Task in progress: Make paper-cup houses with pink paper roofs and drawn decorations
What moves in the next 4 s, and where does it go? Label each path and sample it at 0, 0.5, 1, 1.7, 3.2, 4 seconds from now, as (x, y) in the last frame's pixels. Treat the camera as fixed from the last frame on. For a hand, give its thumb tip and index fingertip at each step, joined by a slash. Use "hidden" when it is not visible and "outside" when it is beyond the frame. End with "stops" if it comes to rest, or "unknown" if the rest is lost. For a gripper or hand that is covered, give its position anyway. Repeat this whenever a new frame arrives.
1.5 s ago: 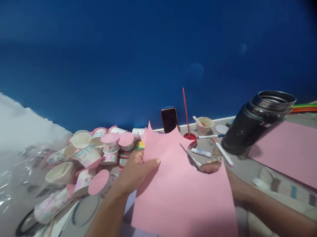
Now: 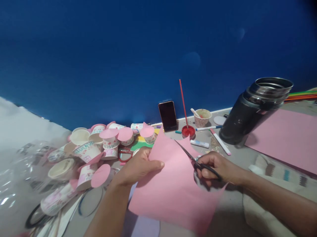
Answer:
pink paper sheet with cut edges: (174, 186) (172, 185) (169, 190) (167, 193) (159, 196) (159, 200)
left hand: (166, 165)/(163, 163) (165, 166)/(164, 162) (166, 171)/(163, 167) (166, 174)/(167, 167) (161, 174)/(159, 167) (162, 176)/(161, 164)
right hand: (198, 174)/(204, 179) (197, 176)/(205, 179) (199, 178)/(205, 180) (202, 180)/(204, 179) (202, 180)/(206, 179) (201, 182)/(207, 180)

